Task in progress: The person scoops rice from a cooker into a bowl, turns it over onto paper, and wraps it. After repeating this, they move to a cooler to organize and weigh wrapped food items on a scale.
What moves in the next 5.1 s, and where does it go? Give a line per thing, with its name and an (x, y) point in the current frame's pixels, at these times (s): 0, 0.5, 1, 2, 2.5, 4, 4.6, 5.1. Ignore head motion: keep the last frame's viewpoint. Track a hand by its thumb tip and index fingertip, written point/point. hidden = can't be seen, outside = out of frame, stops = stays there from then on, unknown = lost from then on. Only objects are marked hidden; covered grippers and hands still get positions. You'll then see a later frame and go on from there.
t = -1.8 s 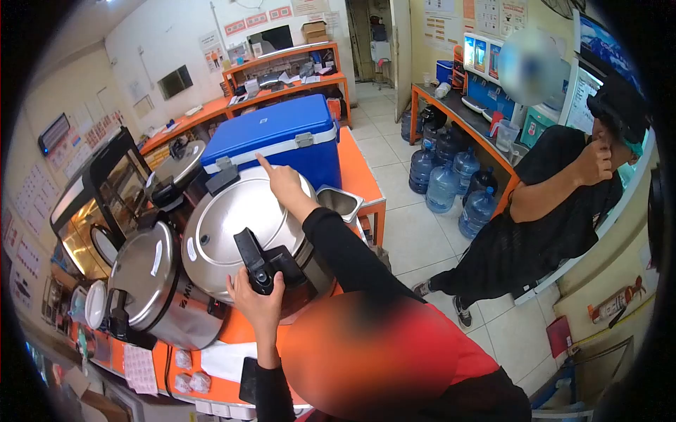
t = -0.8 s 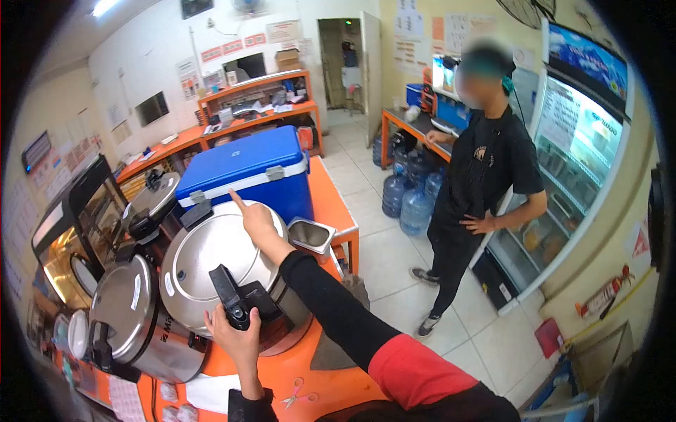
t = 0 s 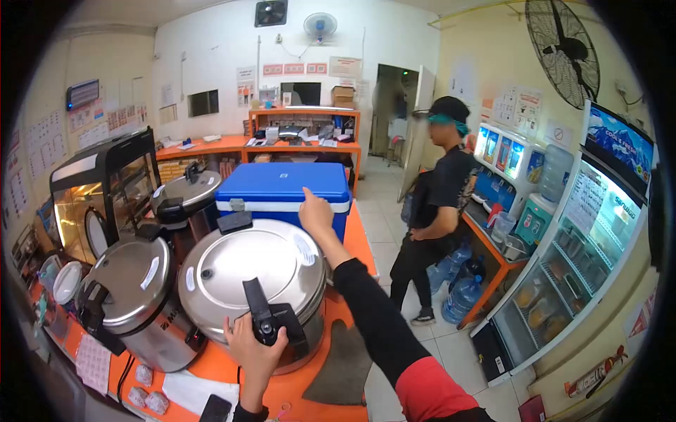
left hand: (278, 331)/(252, 317) (279, 332)/(254, 316) (282, 332)/(257, 317) (283, 330)/(256, 314) (274, 405)/(255, 384) outside (398, 394)/(390, 379) (376, 251)/(372, 224)
right hand: (305, 203)/(304, 189) (294, 227)/(298, 212) (294, 227)/(297, 213) (293, 226)/(296, 213) (300, 221)/(297, 217) (357, 262)/(350, 262) (461, 400)/(460, 402) (489, 377)/(488, 380)

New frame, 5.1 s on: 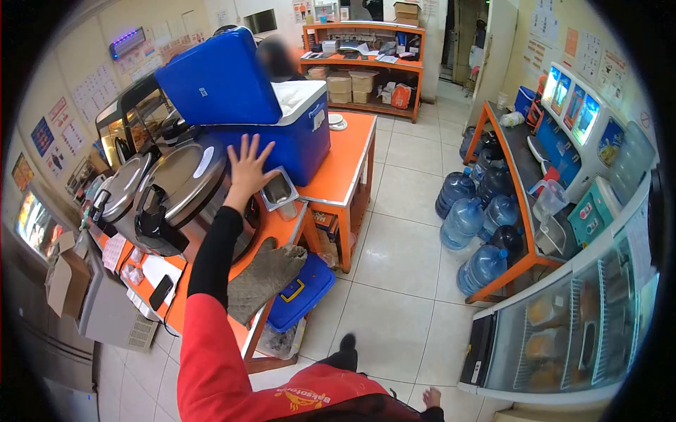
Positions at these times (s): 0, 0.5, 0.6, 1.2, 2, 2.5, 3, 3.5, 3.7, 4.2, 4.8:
blue cooler lid with white underside: (217, 84) (217, 84) (217, 84) (217, 84) (200, 104) (192, 132) (193, 134) (189, 142) stops
left hand: (277, 172)/(273, 141) (316, 91)/(301, 81) (338, 101)/(332, 89) (321, 86)/(324, 72) (268, 79)/(265, 62) (258, 90)/(247, 82) (268, 78)/(248, 80) (292, 90)/(278, 88) (291, 91)/(278, 90) (294, 97)/(282, 97) (295, 96)/(284, 96)
right hand: (429, 386)/(427, 388) (434, 276)/(432, 281) (438, 276)/(436, 282) (435, 193)/(434, 197) (312, 79)/(303, 74) (291, 90)/(273, 83) (276, 85)/(266, 87) (253, 105)/(247, 114) (259, 102)/(250, 112) (261, 102)/(246, 104) (343, 46)/(340, 43)

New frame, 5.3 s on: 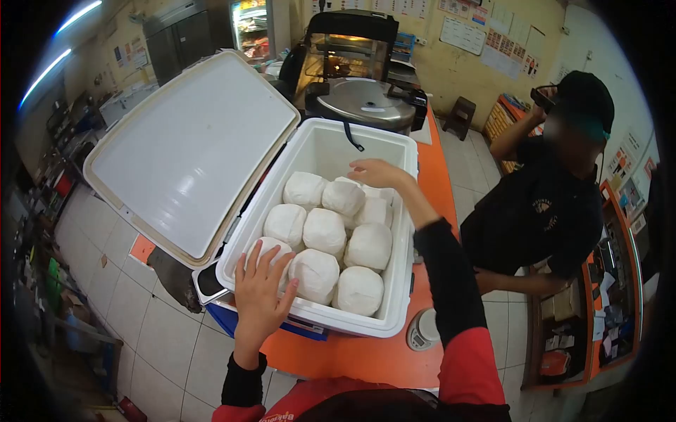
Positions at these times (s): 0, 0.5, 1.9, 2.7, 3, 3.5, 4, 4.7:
paper-wrapped rice ball: (343, 196) (446, 195) (448, 187) (448, 187) (448, 187) (448, 187) (448, 187) hidden
left hand: (293, 280)/(290, 255) (295, 278)/(290, 253) (293, 278)/(290, 257) (283, 280)/(279, 260) (280, 285)/(274, 262) (221, 355)/(207, 357) (304, 395)/(297, 394) (217, 420)/outside
right hand: (348, 176)/(351, 164) (455, 195)/(450, 173) (400, 325)/(401, 325) (377, 352)/(380, 348) (378, 353)/(381, 349) (378, 353)/(380, 348) (356, 384)/(359, 383) (202, 380)/(203, 376)

